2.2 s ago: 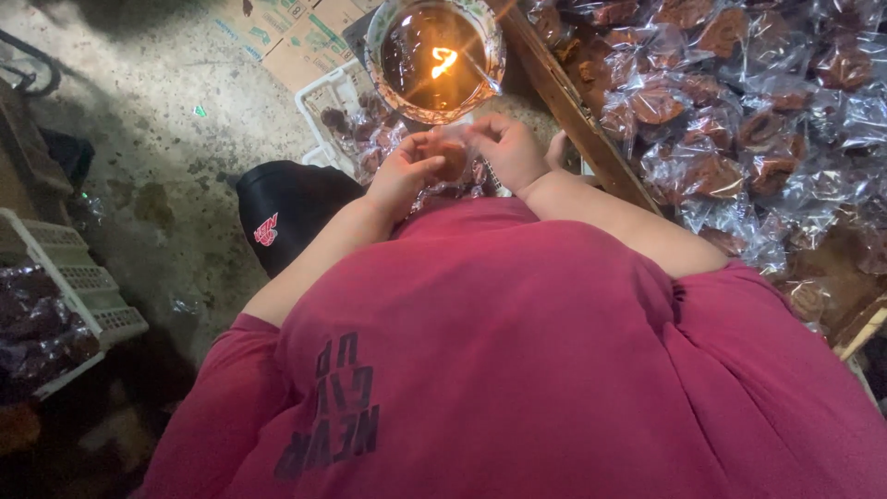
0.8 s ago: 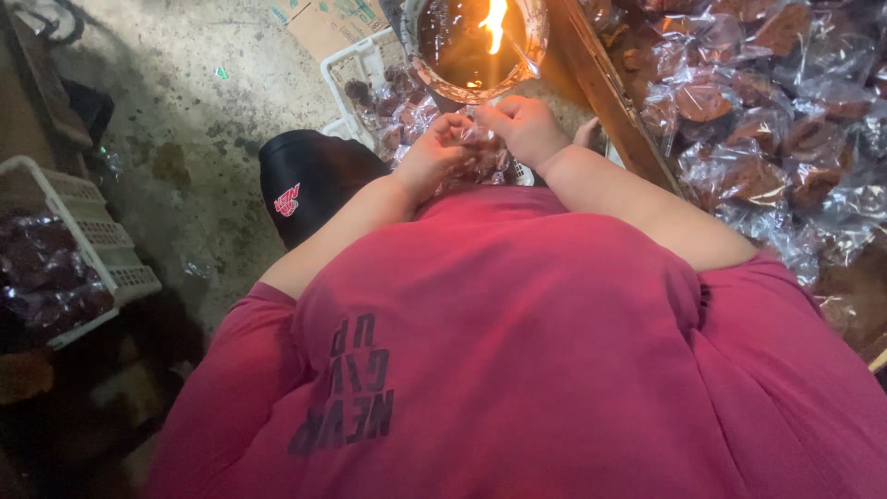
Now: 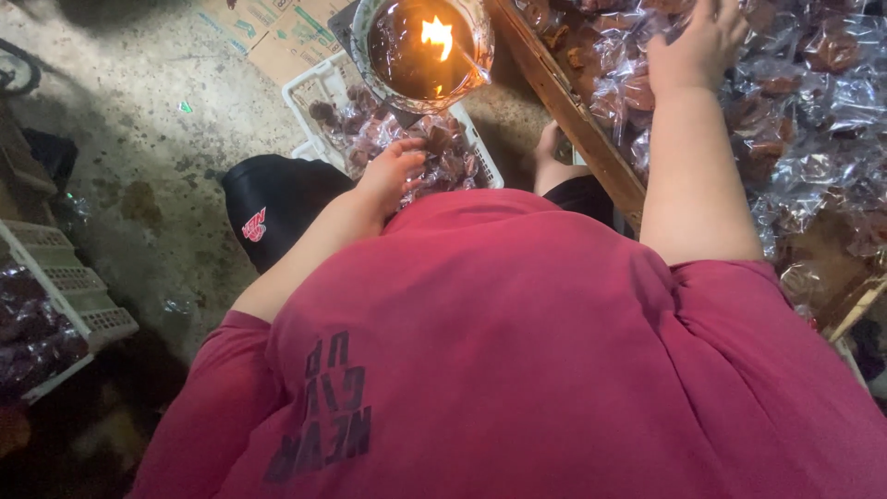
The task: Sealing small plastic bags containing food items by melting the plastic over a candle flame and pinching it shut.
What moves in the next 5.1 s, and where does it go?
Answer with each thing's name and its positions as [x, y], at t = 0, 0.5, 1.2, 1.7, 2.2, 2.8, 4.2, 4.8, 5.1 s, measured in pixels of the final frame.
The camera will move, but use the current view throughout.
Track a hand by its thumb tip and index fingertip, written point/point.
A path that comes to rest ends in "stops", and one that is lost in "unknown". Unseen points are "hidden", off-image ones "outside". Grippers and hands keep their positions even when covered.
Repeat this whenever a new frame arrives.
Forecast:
clear bag of brown food: [671, 28] [519, 70] [449, 161] [454, 115] [436, 149] hidden hidden hidden hidden
clear bag of brown food: hidden hidden hidden hidden hidden hidden [443, 168] [452, 111] [441, 143]
left hand: [421, 157]/[422, 143] [443, 160]/[445, 134] [438, 147]/[438, 146] [430, 141]/[420, 111] [434, 157]/[426, 145] [427, 165]/[421, 144] [440, 149]/[441, 147] [410, 126]/[414, 119] [437, 158]/[432, 138]
right hand: [662, 36]/outside [528, 90]/[525, 66] [434, 149]/[450, 112] [448, 90]/[452, 105] [439, 117]/[454, 140] [552, 43]/[549, 30] [439, 132]/[436, 130] [455, 80]/[451, 94] [437, 99]/[462, 124]

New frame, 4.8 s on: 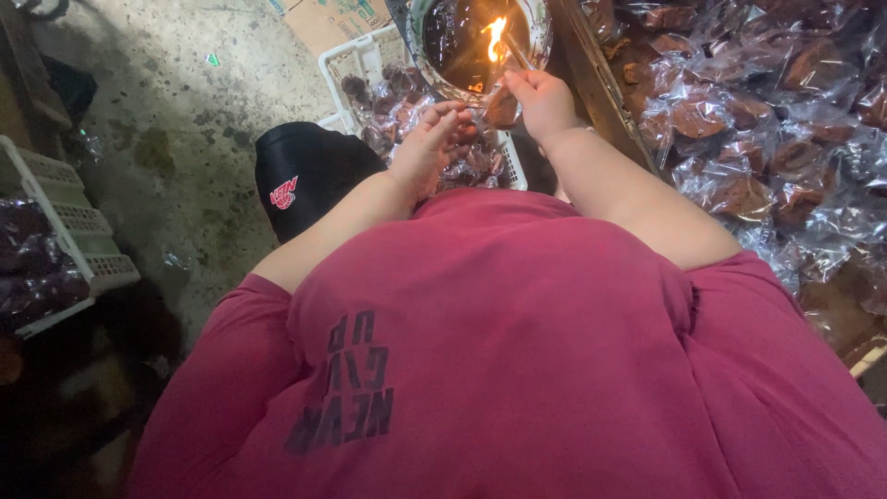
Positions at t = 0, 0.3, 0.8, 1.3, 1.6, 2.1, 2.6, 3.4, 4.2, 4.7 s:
clear bag of brown food: [500, 105] [484, 136] [474, 159] [478, 125] hidden hidden hidden hidden hidden hidden
clear bag of brown food: hidden hidden hidden [672, 43] [668, 33] [481, 133] [480, 129] [485, 136] [503, 124] [485, 141]
left hand: [455, 114]/[460, 107] [476, 151]/[473, 129] [462, 166]/[465, 142] [464, 151]/[463, 127] [466, 148]/[466, 125] [492, 164]/[492, 141] [474, 130]/[473, 104] [490, 161]/[481, 141] [451, 114]/[450, 100] [480, 155]/[475, 130]
right hand: [510, 73]/[502, 87] [490, 90]/[511, 120] [542, 87]/[539, 84] [655, 54]/[685, 24] [654, 31]/[673, 28] [487, 138]/[498, 132] [485, 149]/[493, 124] [479, 145]/[497, 117] [504, 88]/[497, 114] [490, 99]/[501, 126]

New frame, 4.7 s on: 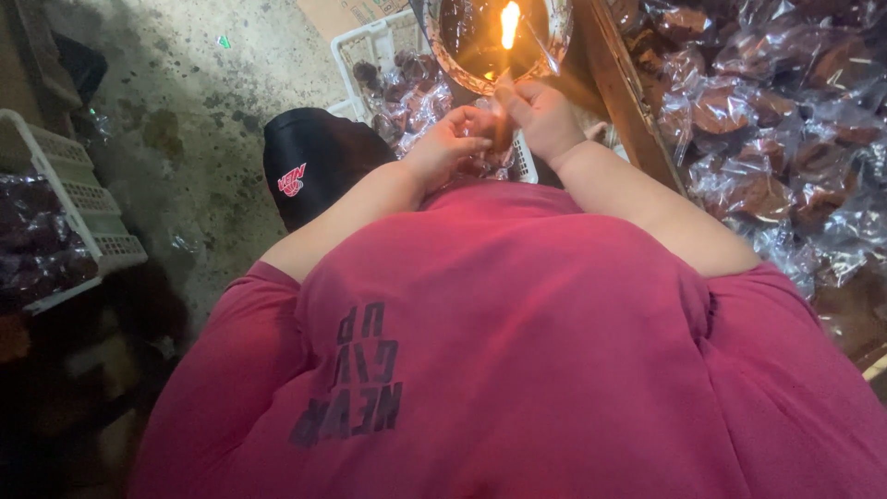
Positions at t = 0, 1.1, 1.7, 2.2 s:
clear bag of brown food: hidden [695, 11] [490, 131] [481, 123]
left hand: [491, 143]/[487, 117] [471, 132]/[472, 120] [493, 132]/[498, 113] [495, 151]/[503, 144]
right hand: [504, 85]/[514, 114] outside [498, 133]/[505, 96] [501, 133]/[488, 107]

